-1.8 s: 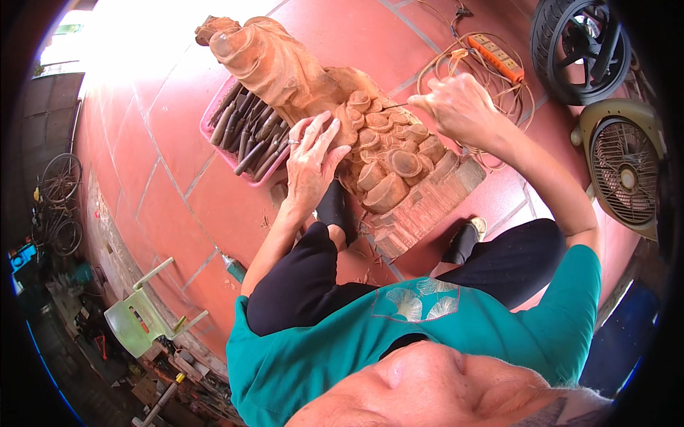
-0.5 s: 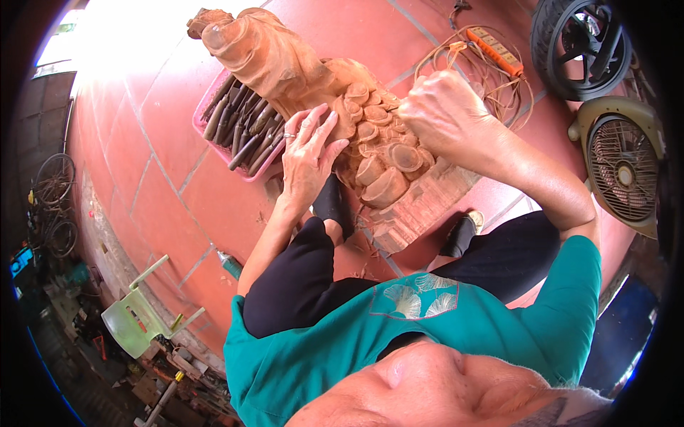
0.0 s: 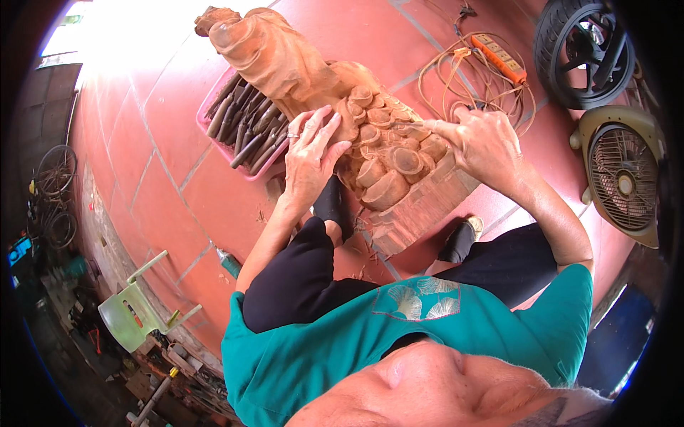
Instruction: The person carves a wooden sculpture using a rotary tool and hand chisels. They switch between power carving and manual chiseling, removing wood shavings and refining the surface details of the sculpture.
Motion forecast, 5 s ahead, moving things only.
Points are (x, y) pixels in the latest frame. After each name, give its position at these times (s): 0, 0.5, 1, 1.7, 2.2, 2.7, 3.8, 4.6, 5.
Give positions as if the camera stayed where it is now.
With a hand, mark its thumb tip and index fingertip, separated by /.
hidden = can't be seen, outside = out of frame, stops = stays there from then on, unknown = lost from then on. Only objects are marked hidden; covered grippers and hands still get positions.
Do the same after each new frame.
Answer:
wood-handled carving chisel: (430, 125) (416, 125) (409, 120) (408, 119) (408, 108) (407, 128) (410, 102) (331, 136) (267, 122)
right hand: (450, 137)/(431, 123) (445, 135)/(423, 121) (430, 134)/(421, 120) (428, 138)/(422, 123) (420, 124)/(418, 113) (425, 147)/(410, 123) (411, 119)/(413, 116) (329, 154)/(342, 113) (422, 112)/(427, 87)

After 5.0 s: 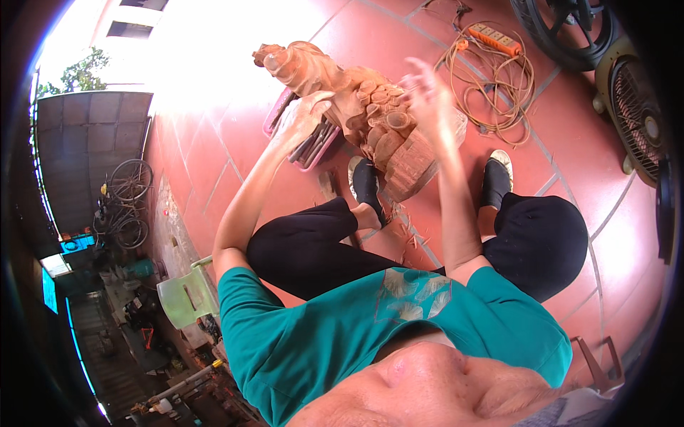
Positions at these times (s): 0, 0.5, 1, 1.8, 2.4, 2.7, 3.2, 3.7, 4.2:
wood-handled carving chisel: (302, 111) (307, 100) (324, 92) (316, 91) (307, 103) (317, 107) (316, 111) (314, 117) (315, 125)
left hand: (325, 103)/(331, 100) (349, 104)/(345, 100) (353, 110)/(362, 100) (354, 106)/(348, 105) (349, 113)/(346, 113) (353, 118)/(351, 117) (351, 117)/(347, 118) (346, 122)/(339, 128) (341, 133)/(340, 132)
right hand: (402, 83)/(404, 66) (471, 79)/(465, 71) (451, 82)/(445, 77) stops

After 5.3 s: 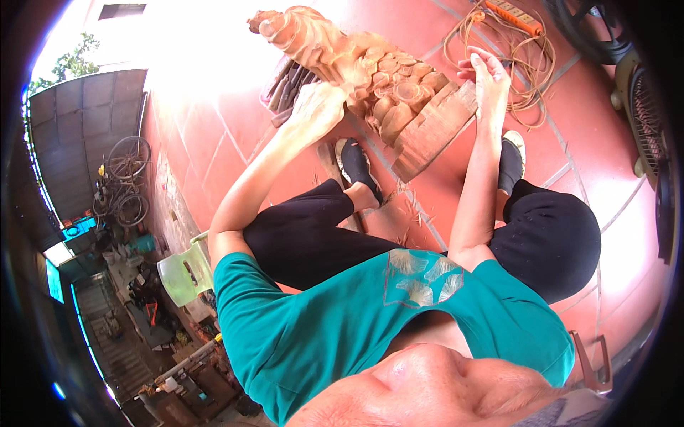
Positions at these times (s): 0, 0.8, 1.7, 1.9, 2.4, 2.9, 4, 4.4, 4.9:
wood-handled carving chisel: (308, 98) (312, 89) (298, 100) (303, 105) (302, 103) (315, 98) (310, 58) (325, 60) (360, 60)
left hand: (341, 101)/(346, 97) (342, 93)/(349, 90) (341, 92)/(346, 92) (342, 97)/(348, 96) (344, 90)/(345, 90) (363, 95)/(363, 91) (354, 72)/(347, 76) (367, 72)/(361, 73) (385, 84)/(380, 82)

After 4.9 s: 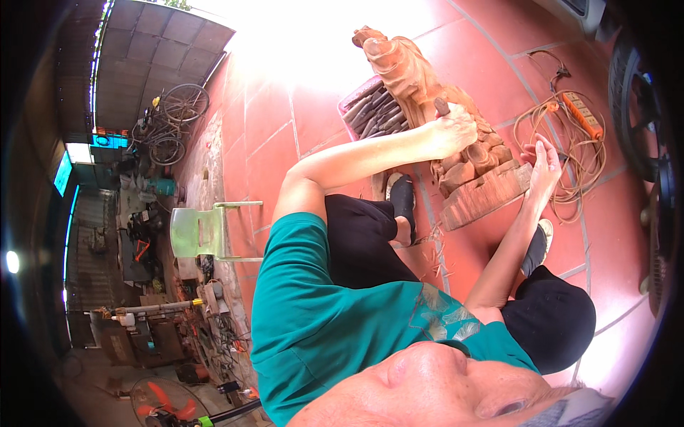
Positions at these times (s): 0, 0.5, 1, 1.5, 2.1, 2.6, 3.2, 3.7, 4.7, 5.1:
wood-handled carving chisel: (445, 113) (446, 113) (445, 125) (436, 128) (392, 119) (398, 127) (425, 143) (423, 146) (430, 146) (431, 145)
left hand: (457, 142)/(454, 140) (462, 142)/(457, 139) (454, 144)/(453, 139) (450, 147)/(445, 146) (430, 134)/(425, 135) (432, 134)/(434, 130) (437, 144)/(439, 146) (438, 143)/(442, 141) (447, 146)/(449, 148) (441, 146)/(443, 148)

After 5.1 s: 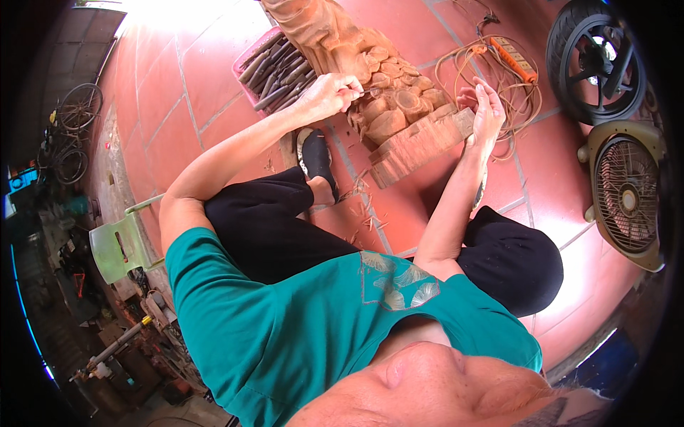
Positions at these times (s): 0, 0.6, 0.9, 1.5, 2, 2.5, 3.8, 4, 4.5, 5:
wood-handled carving chisel: (344, 94) (330, 73) (315, 52) (350, 35) (350, 39) (322, 60) (330, 78) (350, 76) (320, 75) (327, 81)
left hand: (357, 94)/(359, 96) (361, 81)/(364, 81) (364, 70)/(372, 62) (379, 70)/(376, 70) (382, 75)/(377, 73) (368, 71)/(370, 70) (376, 79)/(381, 71) (371, 75)/(374, 72) stops

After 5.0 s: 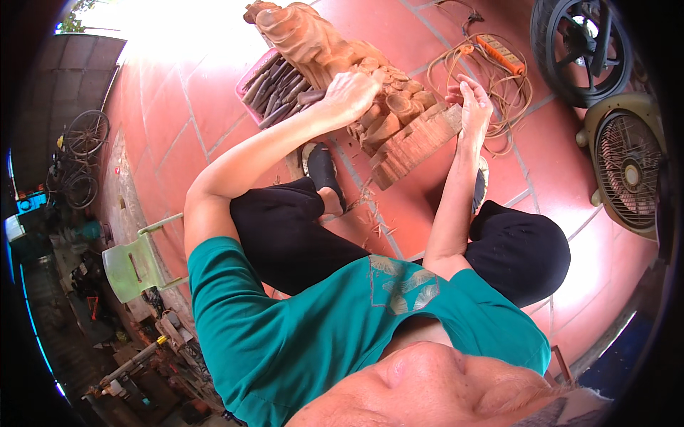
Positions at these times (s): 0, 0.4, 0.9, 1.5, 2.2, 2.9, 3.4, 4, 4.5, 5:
wood-handled carving chisel: (324, 95) (330, 85) (313, 136) (328, 146) (302, 121) (298, 120) (303, 118) (295, 120) stops
left hand: (363, 86)/(370, 81) (333, 82)/(334, 83) (322, 128)/(323, 140) (342, 138)/(347, 140) (337, 126)/(332, 124) (336, 122)/(336, 115) (344, 124)/(341, 121) (335, 121)/(335, 121) (333, 118)/(329, 118) (333, 125)/(332, 124)
right hand: (464, 82)/(459, 77) (466, 82)/(461, 76) (469, 82)/(466, 77) (477, 84)/(474, 78) stops

